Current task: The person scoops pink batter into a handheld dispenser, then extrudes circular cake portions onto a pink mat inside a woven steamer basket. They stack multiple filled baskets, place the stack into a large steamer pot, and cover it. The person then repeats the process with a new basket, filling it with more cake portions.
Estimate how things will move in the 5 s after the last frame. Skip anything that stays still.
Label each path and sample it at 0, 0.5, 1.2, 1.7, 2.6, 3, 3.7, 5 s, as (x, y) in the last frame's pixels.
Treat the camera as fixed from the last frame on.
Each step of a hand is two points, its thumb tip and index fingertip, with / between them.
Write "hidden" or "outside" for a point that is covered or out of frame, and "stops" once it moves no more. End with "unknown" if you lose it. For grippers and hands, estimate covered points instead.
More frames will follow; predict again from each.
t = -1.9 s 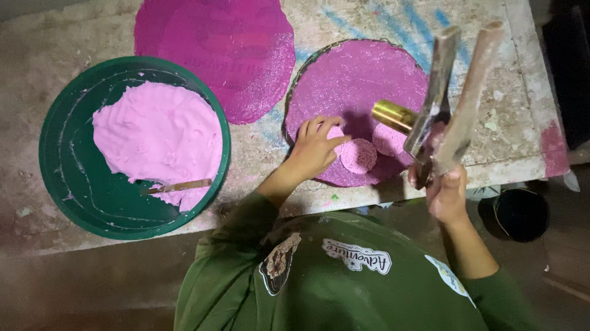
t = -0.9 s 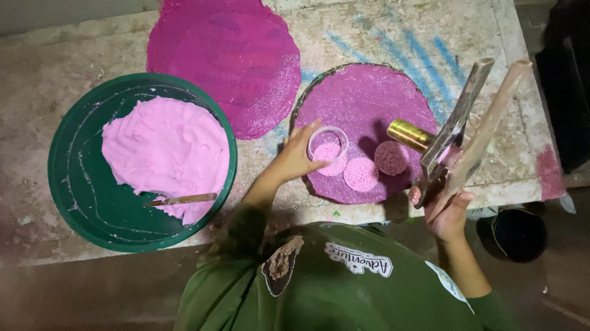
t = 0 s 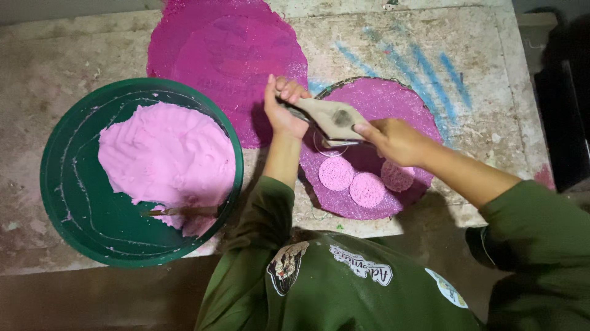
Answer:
wooden batter press with brass nozzle: (332, 121) (340, 119) (357, 106) (423, 112) (439, 128) (434, 121) (270, 239) (133, 160)
left hand: (269, 76)/(278, 90) (284, 80)/(289, 94) (289, 79)/(308, 83) (326, 148)/(339, 131) (303, 152)/(305, 126) (309, 148)/(311, 122) (259, 238)/(272, 211) (154, 159)/(132, 149)
right hand: (358, 126)/(367, 139) (363, 125)/(377, 129) (385, 117)/(393, 125) (452, 141)/(419, 154) (459, 159)/(424, 162) (446, 155)/(418, 169) (295, 233)/(292, 205) (219, 145)/(209, 136)

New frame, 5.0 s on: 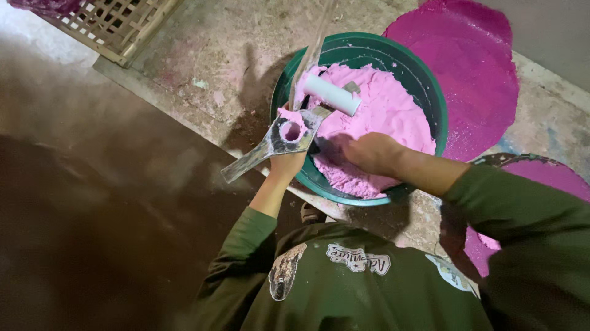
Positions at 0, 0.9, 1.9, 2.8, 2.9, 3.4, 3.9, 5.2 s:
wooden batter press with brass nozzle: (295, 120) (335, 142) (314, 126) (311, 134) (295, 111) (301, 100) (256, 64) outside
thin wooden spatula: hidden (376, 145) (363, 129) (345, 135) (362, 124) (355, 123) (340, 154) (334, 178)
left hand: (311, 130)/(301, 111) (345, 155)/(341, 136) (322, 135)/(321, 112) (325, 143)/(323, 112) (312, 121)/(307, 103) (317, 109)/(303, 81) (276, 83)/(257, 64) outside
right hand: (355, 152)/(349, 137) (406, 153)/(390, 138) (418, 155)/(397, 136) (366, 154)/(358, 142) (407, 152)/(396, 137) (372, 147)/(361, 127) (353, 167)/(340, 154) outside/(562, 277)

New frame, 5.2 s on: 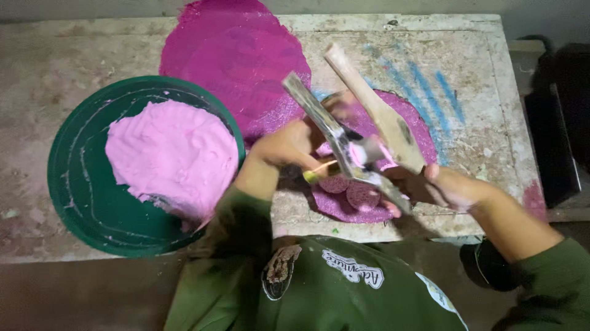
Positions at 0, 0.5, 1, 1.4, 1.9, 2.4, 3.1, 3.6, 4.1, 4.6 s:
wooden batter press with brass nozzle: (364, 147) (354, 119) (349, 116) (356, 122) (412, 141) (468, 175) (478, 192) (458, 184) (430, 182) (436, 187)
small plastic ring mold: (323, 141) (323, 141) (323, 141) (323, 141) (323, 141) (326, 148) (339, 115) (300, 156) stops
woven steamer basket lined with pink mat: (372, 156) (372, 156) (372, 156) (372, 156) (372, 156) (372, 156) (372, 156) (344, 151) (338, 146) (342, 143)
left hand: (324, 168)/(355, 101) (293, 66)/(304, 74) (293, 59)/(304, 67) (317, 124)/(324, 116) (308, 161)/(320, 140) (315, 166)/(328, 120) (322, 114)/(321, 92) (302, 191)/(279, 173) (291, 174)/(273, 159) (303, 185)/(295, 171)
right hand: (429, 170)/(377, 177) (385, 138)/(389, 160) (378, 137)/(384, 159) (383, 146)/(374, 158) (430, 183)/(396, 160) (475, 220)/(434, 193) (480, 237)/(441, 204) (464, 228)/(425, 200) (441, 228)/(407, 199) (445, 234)/(410, 202)

